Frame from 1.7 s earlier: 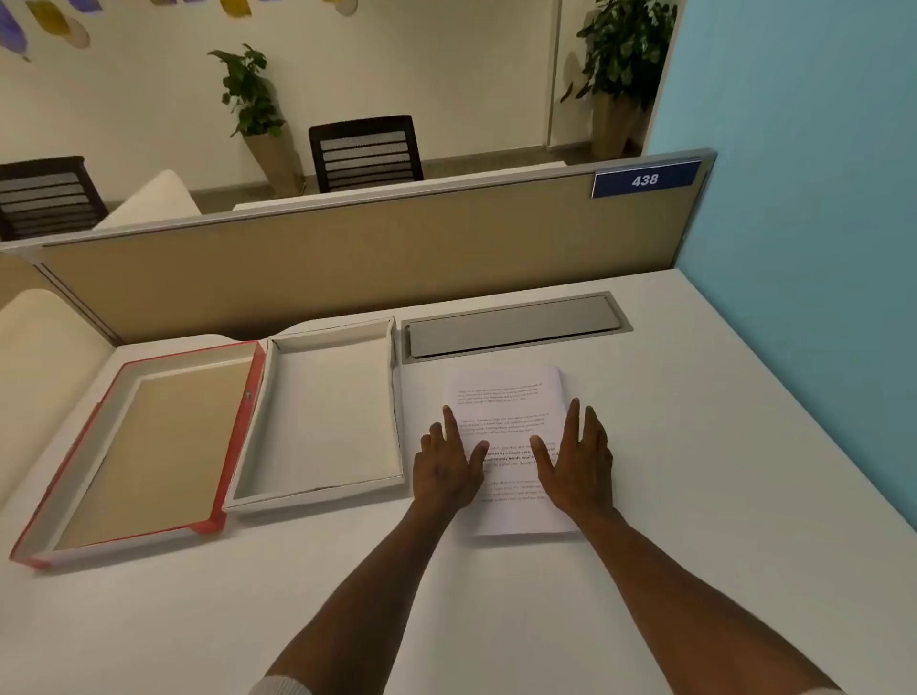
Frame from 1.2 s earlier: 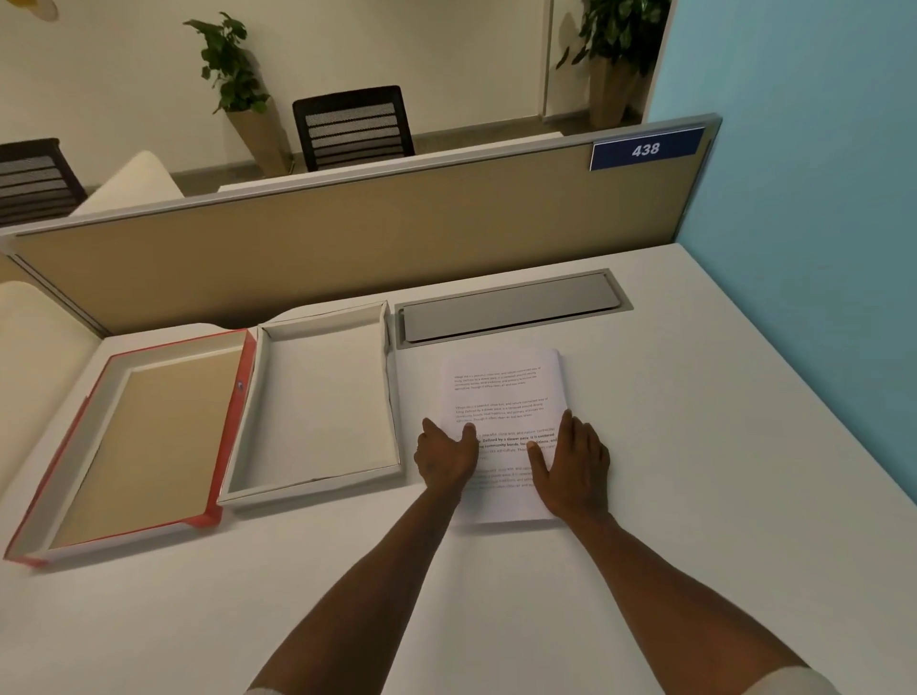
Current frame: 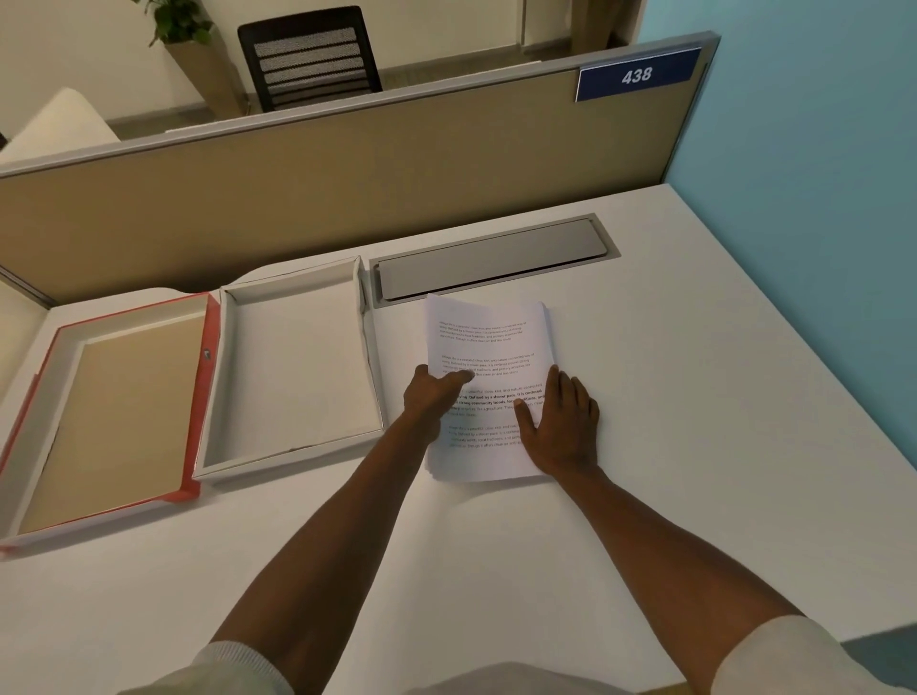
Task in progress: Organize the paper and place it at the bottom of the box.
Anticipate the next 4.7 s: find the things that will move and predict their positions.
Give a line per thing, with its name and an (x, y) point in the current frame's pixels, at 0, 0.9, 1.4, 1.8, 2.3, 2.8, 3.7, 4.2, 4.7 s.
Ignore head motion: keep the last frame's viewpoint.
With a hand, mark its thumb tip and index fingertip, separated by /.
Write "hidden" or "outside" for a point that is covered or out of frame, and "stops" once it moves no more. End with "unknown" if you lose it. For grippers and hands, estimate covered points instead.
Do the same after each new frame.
stack of printed paper: (491, 390) (489, 389) (512, 386) (483, 369) (473, 394) (472, 406) (286, 404) (266, 353) (279, 352)
left hand: (471, 373)/(443, 369) (459, 363)/(447, 366) (468, 375)/(455, 353) (437, 375)/(416, 348) (426, 410)/(400, 382) (420, 442)/(408, 414) (230, 431)/(235, 420) (221, 365)/(227, 367) (247, 368)/(237, 370)
right hand: (519, 403)/(554, 373) (520, 403)/(556, 373) (535, 350)/(544, 347) (526, 344)/(539, 330) (513, 394)/(529, 361) (505, 426)/(533, 393) (337, 403)/(357, 404) (309, 329)/(333, 357) (315, 336)/(346, 354)

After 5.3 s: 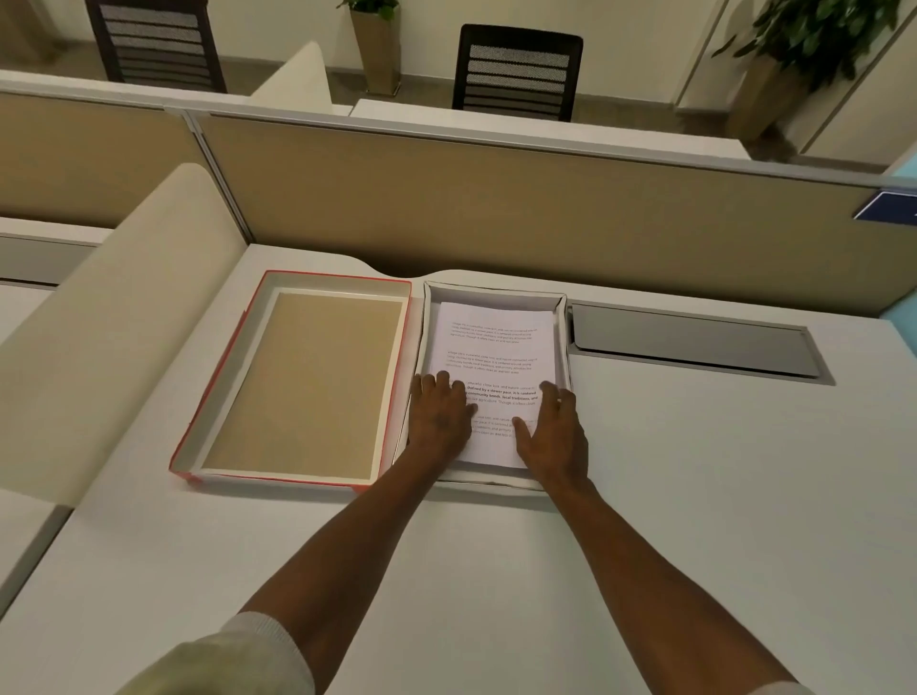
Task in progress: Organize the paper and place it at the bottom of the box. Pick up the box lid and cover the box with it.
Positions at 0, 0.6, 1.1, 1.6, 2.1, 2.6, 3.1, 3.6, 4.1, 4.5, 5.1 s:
stack of printed paper: (490, 381) (487, 388) (464, 401) (464, 401) (464, 401) (464, 401) (464, 401) (464, 401) (464, 401) (464, 401) hidden
red-edged box lid: (304, 378) (304, 378) (304, 378) (310, 379) (308, 382) (299, 361) (324, 361) (336, 354) (353, 353) (394, 360) (485, 391)
left hand: (475, 403)/(457, 389) (483, 419)/(460, 383) (321, 431)/(291, 405) (273, 457)/(212, 427) (216, 461)/(177, 442) (208, 431)/(169, 392) (277, 428)/(225, 380) (297, 458)/(256, 385) (275, 436)/(311, 437) (292, 428)/(312, 418) (385, 423)/(377, 392)
right hand: (513, 419)/(544, 388) (510, 430)/(531, 408) (365, 490)/(378, 438) (372, 496)/(377, 448) (371, 497)/(379, 447) (337, 444)/(358, 417) (273, 312)/(274, 328) (312, 298)/(311, 300) (362, 298)/(344, 299) (485, 336)/(482, 339) (575, 438)/(577, 424)

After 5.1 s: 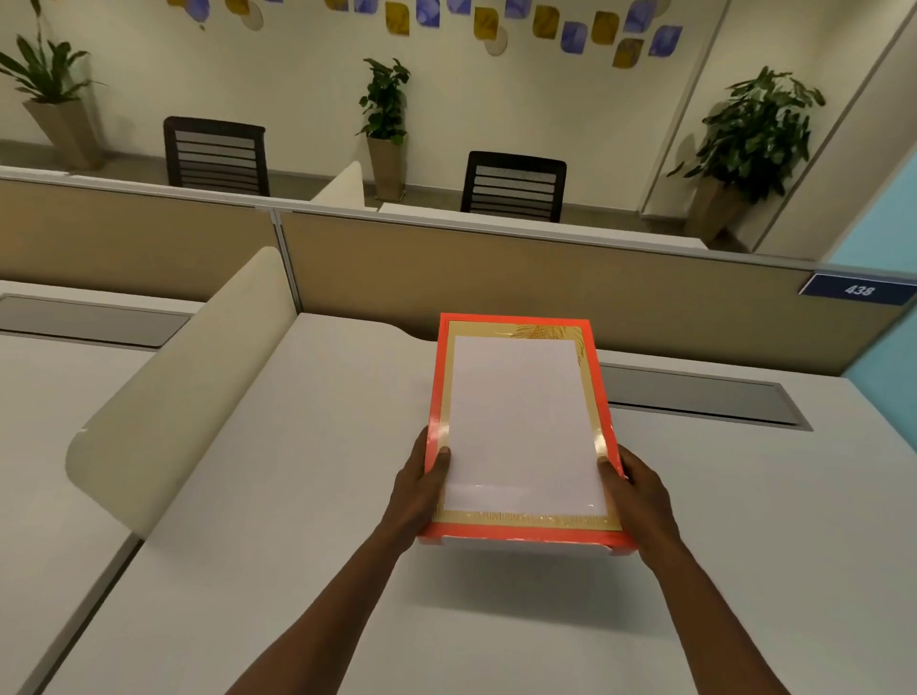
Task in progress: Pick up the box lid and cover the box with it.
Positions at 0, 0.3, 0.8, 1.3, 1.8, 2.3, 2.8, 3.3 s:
red-edged box lid: (521, 426) (545, 436) (528, 431) (528, 421) (523, 419) stops
left hand: (448, 445)/(435, 424) (478, 456)/(461, 432) (467, 448)/(449, 430) (469, 437)/(452, 420) (464, 434)/(455, 420) (489, 404)/(465, 376) (487, 402)/(464, 378) (477, 437)/(452, 410)
right hand: (606, 455)/(605, 447) (622, 478)/(625, 464) (600, 464)/(602, 455) (596, 457)/(600, 448) (592, 452)/(594, 445) (554, 431)/(582, 403) (544, 425)/(569, 401) (564, 464)/(594, 437)

